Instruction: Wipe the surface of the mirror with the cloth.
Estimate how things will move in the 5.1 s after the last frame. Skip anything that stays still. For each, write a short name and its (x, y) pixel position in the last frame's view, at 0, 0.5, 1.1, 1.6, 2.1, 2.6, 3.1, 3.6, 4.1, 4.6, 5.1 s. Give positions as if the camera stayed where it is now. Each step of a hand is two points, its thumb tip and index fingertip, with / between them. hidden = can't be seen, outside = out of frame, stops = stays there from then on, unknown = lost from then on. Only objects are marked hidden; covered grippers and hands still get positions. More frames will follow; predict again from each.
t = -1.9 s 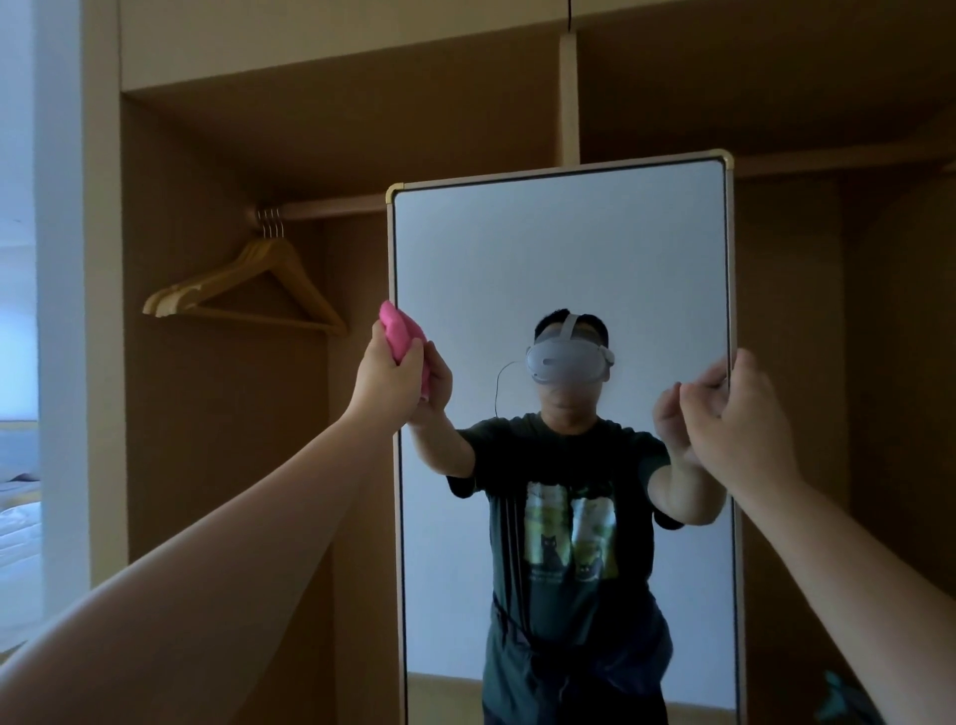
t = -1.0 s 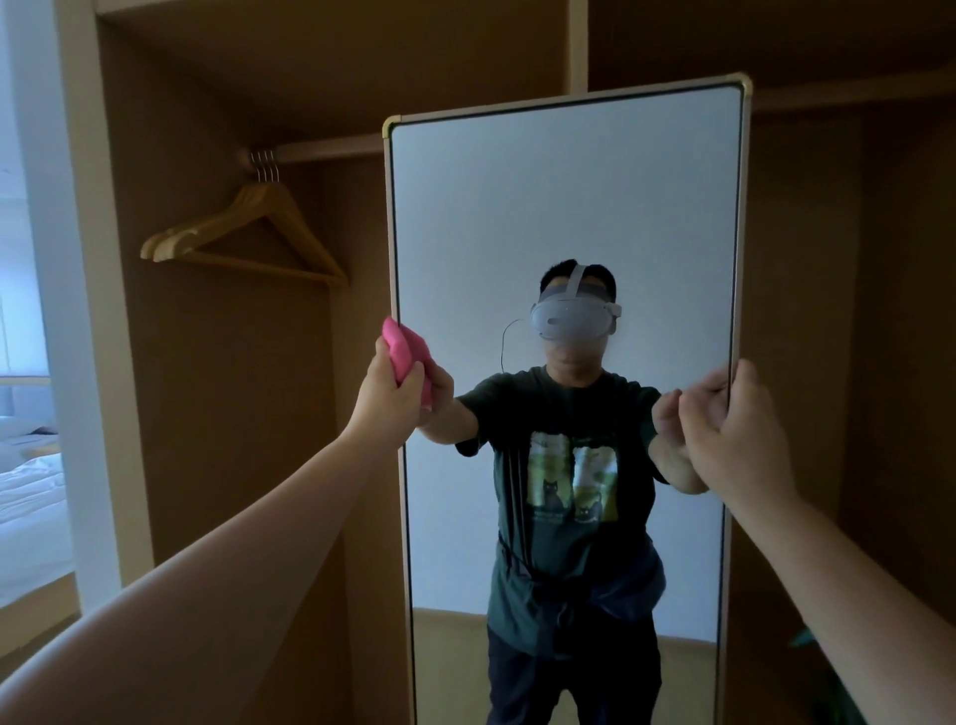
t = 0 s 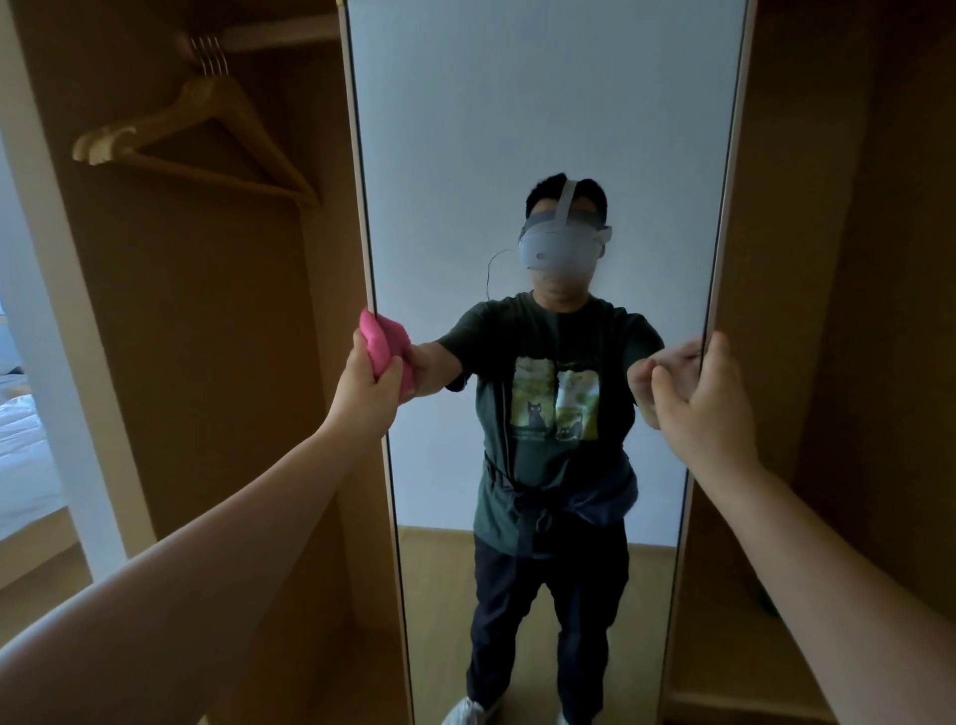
pink cloth: (376, 344) (381, 383) (386, 433) (390, 464) (392, 495) (394, 528) (399, 557) (401, 595) (404, 628) (406, 655) (408, 685)
tall framed mirror: (541, 374) (540, 364) (541, 372) (541, 378) (542, 397) (543, 421) (544, 439) (547, 462) (551, 481) (551, 504) (549, 524)
left hand: (394, 354)/(382, 317) (394, 394)/(398, 365) (400, 451)/(407, 417) (401, 474)/(415, 445) (402, 505)/(411, 478) (403, 545)/(398, 506) (405, 575)/(407, 538) (406, 625)/(409, 577) (409, 656)/(413, 609) (413, 687)/(415, 646) (415, 715)/(414, 667)
right hand: (657, 364)/(697, 337) (654, 399)/(694, 370) (651, 453)/(687, 426) (647, 490)/(681, 458) (641, 526)/(677, 491) (639, 554)/(673, 524) (639, 607)/(677, 564) (643, 653)/(678, 608) (648, 695)/(678, 648) (655, 723)/(675, 673) outside/(669, 692)

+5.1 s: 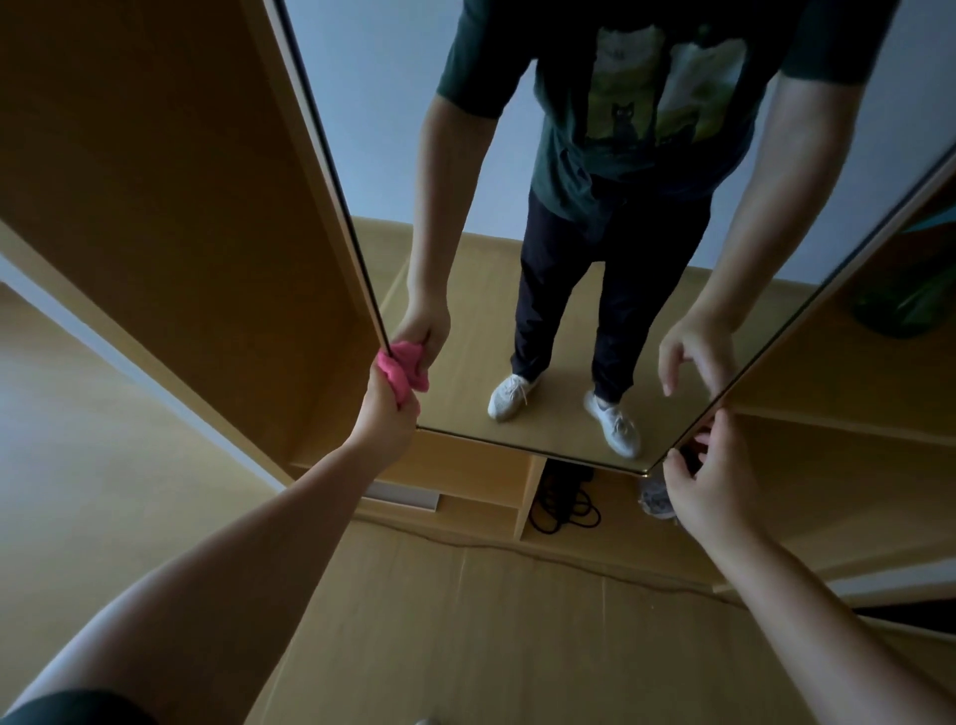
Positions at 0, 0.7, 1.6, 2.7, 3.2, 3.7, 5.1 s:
pink cloth: (394, 375) (402, 407) (430, 463) (527, 469) (561, 476) (609, 486) hidden
tall framed mirror: (595, 194) (586, 226) (568, 231) (548, 255) (537, 268) (526, 270) outside
left hand: (404, 402)/(401, 359) (411, 434)/(411, 394) (433, 487)/(429, 463) (533, 493)/(530, 458) (569, 499)/(559, 462) (611, 504)/(598, 466) unknown
right hand: (669, 451)/(712, 400) (683, 462)/(699, 420) (677, 459)/(688, 416) (691, 472)/(685, 416) (698, 474)/(682, 417) (702, 473)/(681, 417) unknown

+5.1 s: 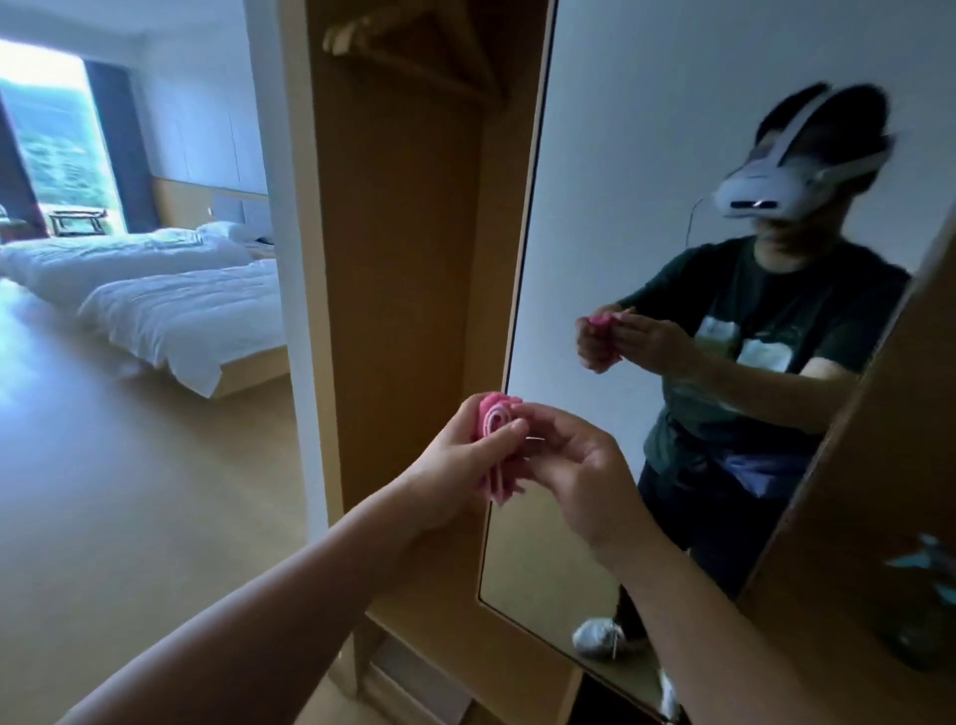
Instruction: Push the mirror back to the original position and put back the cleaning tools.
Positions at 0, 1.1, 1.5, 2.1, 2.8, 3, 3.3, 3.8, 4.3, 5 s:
pink cloth: (499, 441) (548, 244) (583, 237) (548, 218) (522, 210) (510, 209) (510, 205) (512, 224) (515, 234) (514, 240)
tall framed mirror: (695, 314) (695, 314) (690, 304) (696, 320) (655, 279) (651, 277) (643, 270) (650, 282) (657, 280) (663, 282)
left hand: (531, 432)/(523, 408) (572, 233)/(587, 204) (608, 226)/(620, 197) (574, 207)/(580, 188) (542, 199)/(547, 179) (531, 194)/(534, 174) (529, 194)/(533, 175) (529, 215)/(532, 200) (530, 228)/(530, 209) (529, 233)/(535, 215)
right hand: (524, 448)/(497, 408) (856, 238)/(861, 197) (891, 252)/outside outside (668, 195)/(707, 124) (638, 190)/(676, 127) (598, 194)/(665, 90) (621, 210)/(682, 118) (633, 212)/(688, 135) (639, 220)/(681, 149)

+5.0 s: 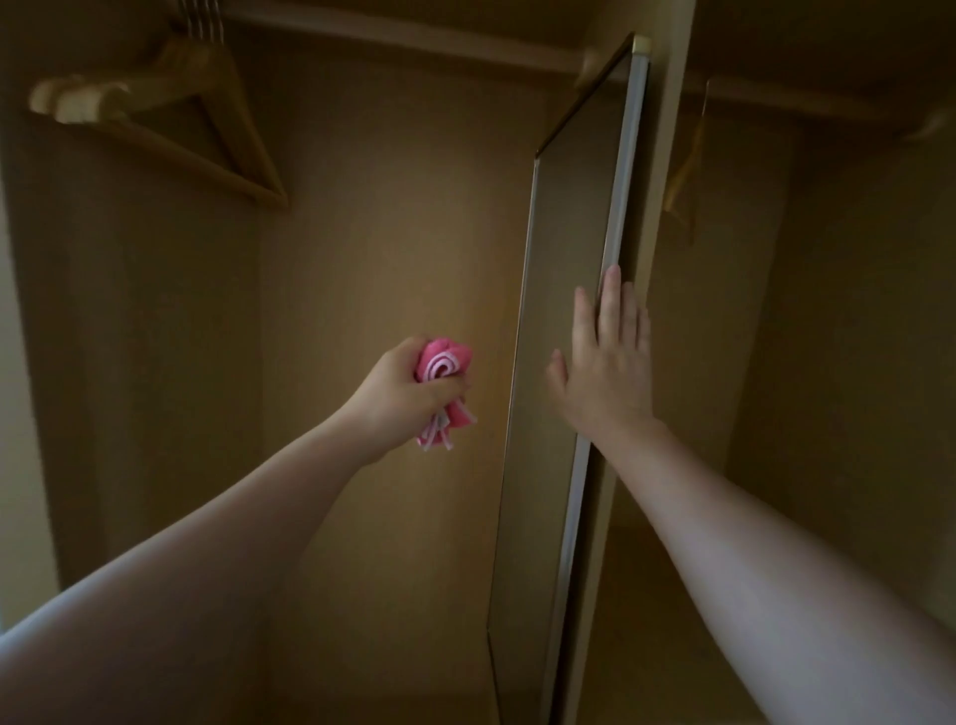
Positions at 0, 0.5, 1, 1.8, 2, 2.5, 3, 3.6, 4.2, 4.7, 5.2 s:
pink cloth: (444, 387) (606, 489) (789, 601) (707, 539) (706, 536) (705, 537) (695, 580) outside outside outside outside
tall framed mirror: (559, 396) (581, 430) stops
green spray bottle: (733, 604) (733, 604) (733, 604) (733, 604) (733, 597) (735, 588) (706, 595) outside outside outside outside
left hand: (468, 379)/(461, 355) (640, 489)/(628, 454) (823, 600)/(798, 562) (720, 536)/(714, 518) (719, 532)/(711, 518) (716, 531)/(705, 518) (703, 570)/(688, 548) outside outside outside outside
right hand: (556, 350)/(585, 287) (704, 468)/(694, 434) (921, 570)/(892, 543) (762, 559)/(760, 519) (754, 559)/(746, 540) (751, 551)/(750, 552) (735, 556)/(717, 534) outside outside outside outside

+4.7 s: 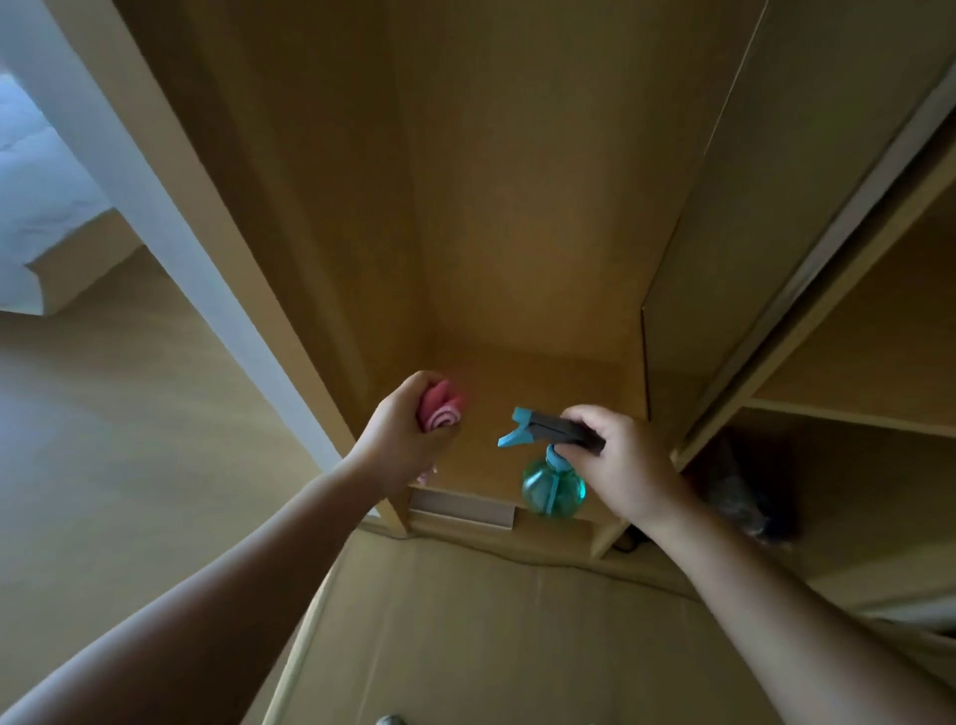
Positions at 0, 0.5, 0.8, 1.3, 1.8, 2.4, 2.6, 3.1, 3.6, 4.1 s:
pink cloth: (439, 413) (442, 494) (459, 535) (489, 535) (492, 529) (491, 529) (484, 529) (486, 532) (488, 536) (474, 536)
green spray bottle: (553, 469) (513, 542) (518, 573) (545, 551) (551, 533) stops
left hand: (461, 429)/(453, 393) (447, 503)/(451, 486) (460, 541)/(465, 530) (491, 539)/(496, 529) (493, 535)/(500, 527) (492, 535)/(498, 526) (487, 535)/(491, 525) (497, 550)/(490, 522) (473, 528)/(475, 517) (462, 519)/(467, 515)
right hand: (559, 447)/(551, 433) (522, 531)/(516, 521) (524, 563)/(519, 557) (550, 538)/(547, 534) (559, 520)/(556, 515) (552, 553)/(548, 530) (554, 548)/(549, 524) (483, 536)/(486, 520) (496, 532)/(495, 533) (487, 537)/(483, 537)

